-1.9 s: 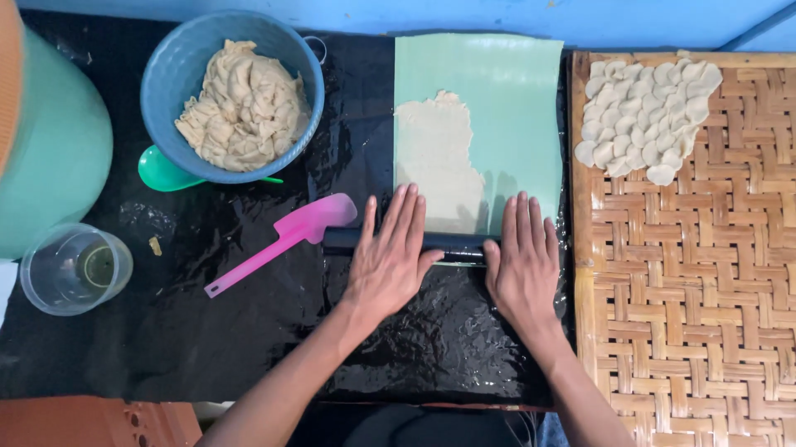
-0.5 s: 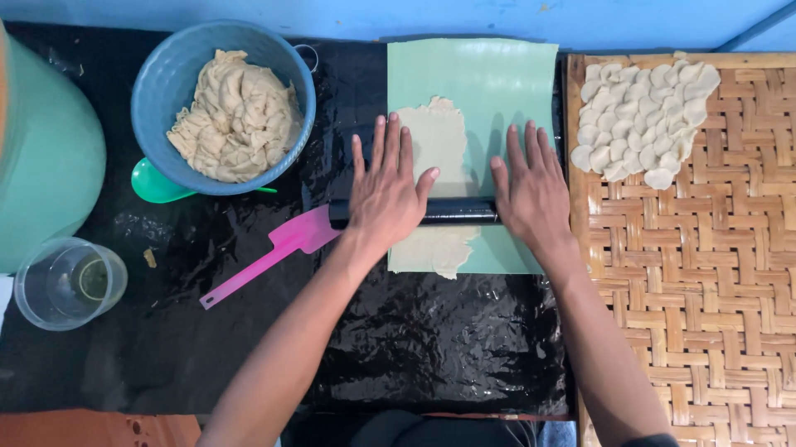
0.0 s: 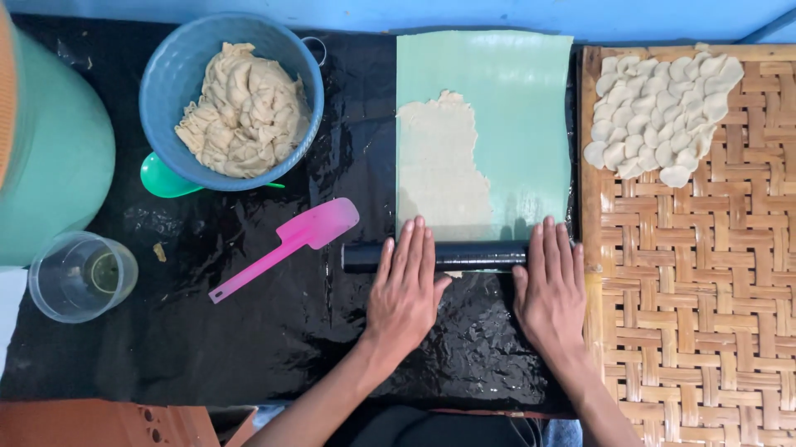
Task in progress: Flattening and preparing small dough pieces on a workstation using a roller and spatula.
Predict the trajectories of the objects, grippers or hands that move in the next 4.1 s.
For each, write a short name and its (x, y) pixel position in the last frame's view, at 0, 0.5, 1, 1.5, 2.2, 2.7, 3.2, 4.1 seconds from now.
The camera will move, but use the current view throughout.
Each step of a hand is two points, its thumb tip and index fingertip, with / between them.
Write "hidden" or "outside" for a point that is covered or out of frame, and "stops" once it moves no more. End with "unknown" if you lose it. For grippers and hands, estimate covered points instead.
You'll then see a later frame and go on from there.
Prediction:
black rolling pin: (459, 256) (461, 219) (462, 254) (463, 296) (464, 312) stops
pink spatula: (289, 246) (289, 246) (289, 246) (289, 246) (305, 244) (393, 264) (399, 258) (338, 285)
left hand: (449, 280)/(422, 229) (455, 194)/(424, 153) (458, 274)/(429, 225) (438, 349)/(430, 302) (299, 275)/(294, 247) (400, 272)/(388, 267) (409, 264)/(396, 262) (365, 279)/(338, 289)
right hand: (518, 265)/(541, 225) (520, 188)/(540, 154) (523, 267)/(545, 229) (523, 324)/(536, 298) (491, 307)/(511, 273) (495, 285)/(503, 254) (495, 285)/(503, 254) (495, 297)/(499, 278)

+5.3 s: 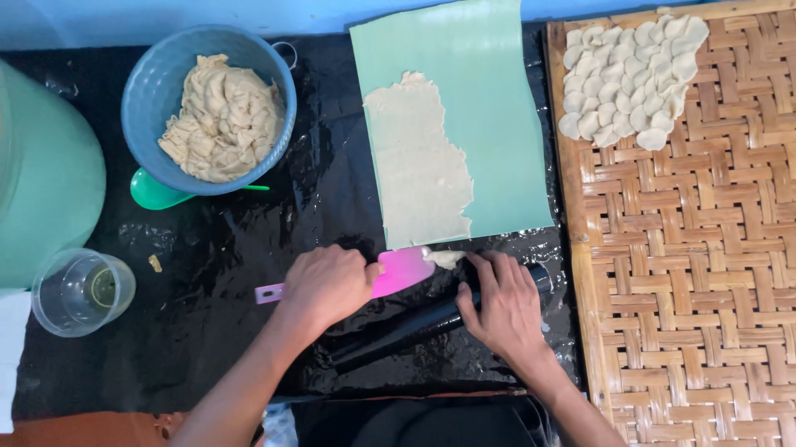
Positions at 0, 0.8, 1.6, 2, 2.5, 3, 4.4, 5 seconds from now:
black rolling pin: (442, 318) (452, 323) (446, 324) (446, 324) (446, 324) (446, 324) (380, 262) (420, 242)
pink spatula: (352, 278) (393, 249) (416, 255) (365, 242) (408, 253) (393, 254) (290, 221) (290, 221)
left hand: (379, 269)/(351, 282) (408, 241)/(384, 267) (397, 287)/(420, 236) (360, 276)/(365, 227) (388, 288)/(412, 240) (379, 282)/(400, 245) (363, 285)/(375, 244) (421, 254)/(414, 207)
right hand: (464, 284)/(473, 253) (490, 280)/(512, 242) (489, 279)/(495, 249) (490, 284)/(490, 262) (484, 285)/(482, 265) (483, 282)/(480, 263) (520, 276)/(503, 250) (472, 249)/(483, 205)

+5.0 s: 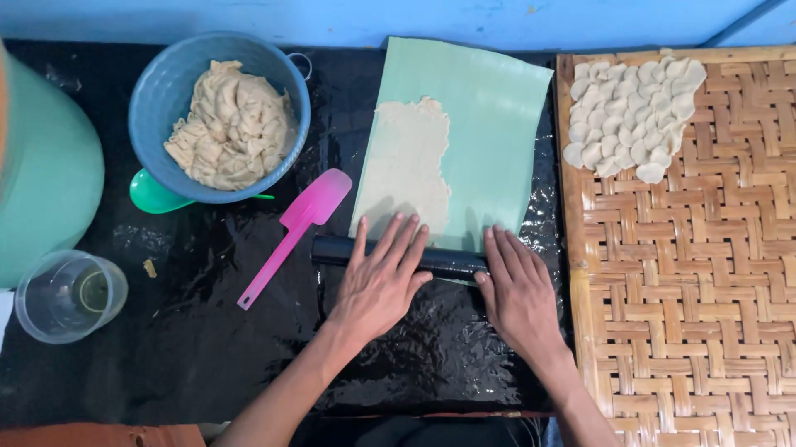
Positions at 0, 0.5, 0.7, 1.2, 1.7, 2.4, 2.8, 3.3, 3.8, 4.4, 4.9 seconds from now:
black rolling pin: (427, 261) (430, 241) (424, 263) (418, 281) (435, 231) (426, 266) (418, 306) (403, 330) (427, 331) stops
pink spatula: (296, 233) (296, 233) (296, 233) (296, 233) (296, 233) (296, 233) (296, 233) (296, 233) (303, 266) (425, 321) (418, 322)
left hand: (429, 274)/(424, 227) (442, 219)/(424, 165) (429, 277)/(410, 221) (406, 293)/(412, 260) (437, 217)/(422, 171) (422, 294)/(403, 238) (395, 310)/(395, 283) (318, 259)/(293, 243) (297, 293)/(289, 259) (403, 356)/(419, 304) (412, 359)/(415, 303)
right hand: (480, 272)/(492, 229) (488, 225)/(512, 185) (473, 279)/(506, 239) (484, 297)/(494, 268) (488, 228)/(507, 189) (475, 304)/(506, 268) (472, 328)/(492, 295) (449, 326)/(455, 305) (455, 313)/(468, 289) (461, 327)/(478, 310) (461, 317)/(480, 281)

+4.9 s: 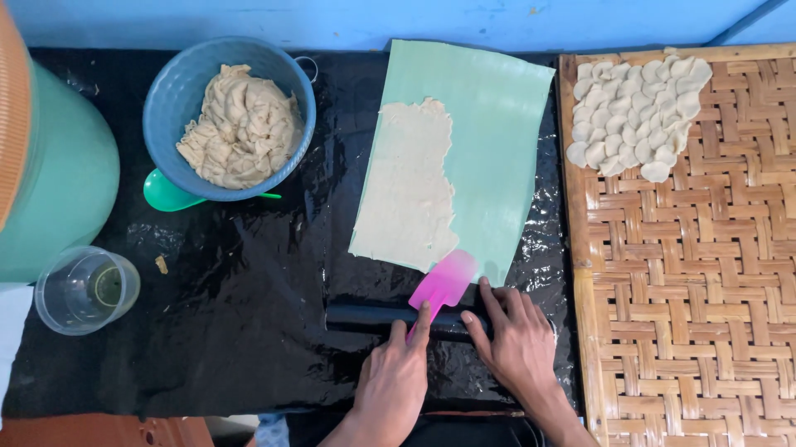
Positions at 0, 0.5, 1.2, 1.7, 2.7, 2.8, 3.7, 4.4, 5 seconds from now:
black rolling pin: (437, 323) (437, 323) (437, 323) (437, 323) (426, 255) (428, 251) (463, 225) (453, 262) (450, 276)
pink spatula: (423, 319) (412, 312) (409, 317) (354, 294) (297, 250) stops
light green sheet: (451, 160) (451, 160) (451, 160) (451, 160) (451, 160) (451, 160) (451, 160) (452, 159) (454, 199)
flattened dough sheet: (405, 184) (405, 184) (405, 184) (405, 184) (405, 184) (405, 184) (405, 184) (407, 182) (417, 227)
left hand: (416, 354)/(419, 299) (413, 342)/(402, 298) (410, 348)/(404, 304) (350, 315)/(362, 306) (387, 259)/(393, 221) (393, 255)/(395, 214) (434, 200)/(417, 152) (387, 267)/(392, 245) (381, 295)/(407, 258)
right hand: (465, 314)/(485, 278) (465, 309)/(485, 274) (466, 306)/(485, 272) (467, 305)/(486, 272) (454, 282)/(476, 240) (457, 280)/(485, 231) (504, 218)/(535, 185) (473, 297)/(466, 271) (506, 314)/(505, 285)

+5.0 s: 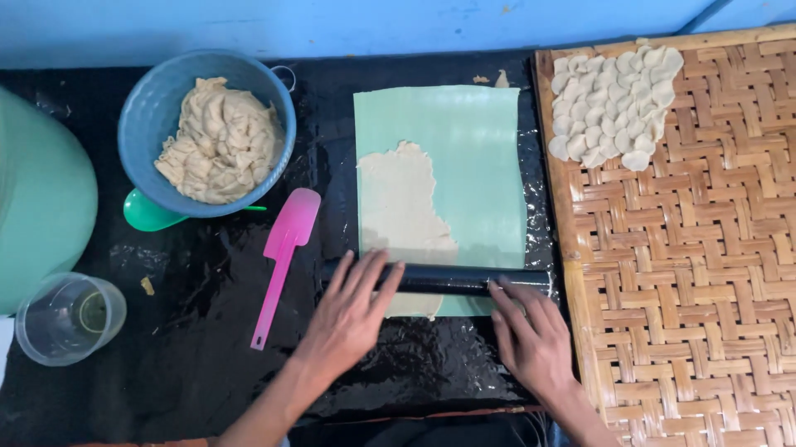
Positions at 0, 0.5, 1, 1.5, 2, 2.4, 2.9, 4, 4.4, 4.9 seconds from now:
black rolling pin: (438, 279) (441, 234) (438, 256) (442, 210) (439, 234) (440, 190) (441, 195) (437, 189) (450, 189) (450, 189)
pink spatula: (284, 262) (284, 262) (284, 262) (284, 262) (284, 262) (284, 262) (284, 262) (268, 257) (175, 180) (199, 125)
left hand: (372, 302)/(396, 263) (433, 208)/(412, 165) (409, 274)/(406, 231) (431, 171)/(412, 127) (425, 251)/(398, 196) (425, 171)/(401, 126) (423, 170)/(390, 121) (246, 302)/(234, 265) (162, 182)/(170, 181) (199, 103)/(194, 106)
right hand: (498, 311)/(495, 283) (476, 204)/(490, 166) (469, 259)/(497, 216) (464, 176)/(482, 138) (457, 231)/(488, 189) (468, 136)/(493, 105) (471, 144)/(485, 119) (436, 169)/(451, 141) (297, 158)/(316, 121) (276, 161)/(300, 117)

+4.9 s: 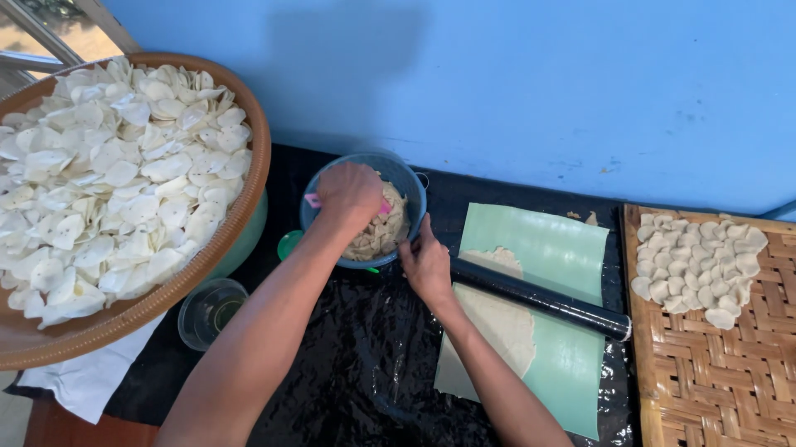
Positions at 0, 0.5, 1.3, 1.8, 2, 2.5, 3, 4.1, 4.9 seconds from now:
black rolling pin: (537, 298) (537, 298) (537, 298) (537, 298) (537, 298) (537, 298) (537, 298) (528, 299) (524, 368)
pink spatula: (351, 202) (347, 220) (351, 220) (352, 228) (353, 232) (342, 211) (360, 223) (484, 369) (385, 335)
small dough lump: hidden hidden hidden (395, 187) (386, 171) (382, 175) (399, 180) (554, 373) hidden
left hand: (368, 190)/(361, 191) (361, 203)/(351, 215) (361, 203)/(355, 214) (366, 213)/(352, 221) (362, 213)/(349, 230) (345, 194)/(344, 203) (363, 207)/(355, 219) (475, 384)/(498, 352) (517, 376)/(517, 327)
right hand: (403, 240)/(427, 214) (401, 245)/(428, 213) (402, 243)/(430, 215) (401, 244)/(429, 216) (402, 243)/(429, 217) (403, 242)/(429, 216) (406, 239)/(429, 212) (579, 334)/(588, 303) (586, 410)/(593, 364)

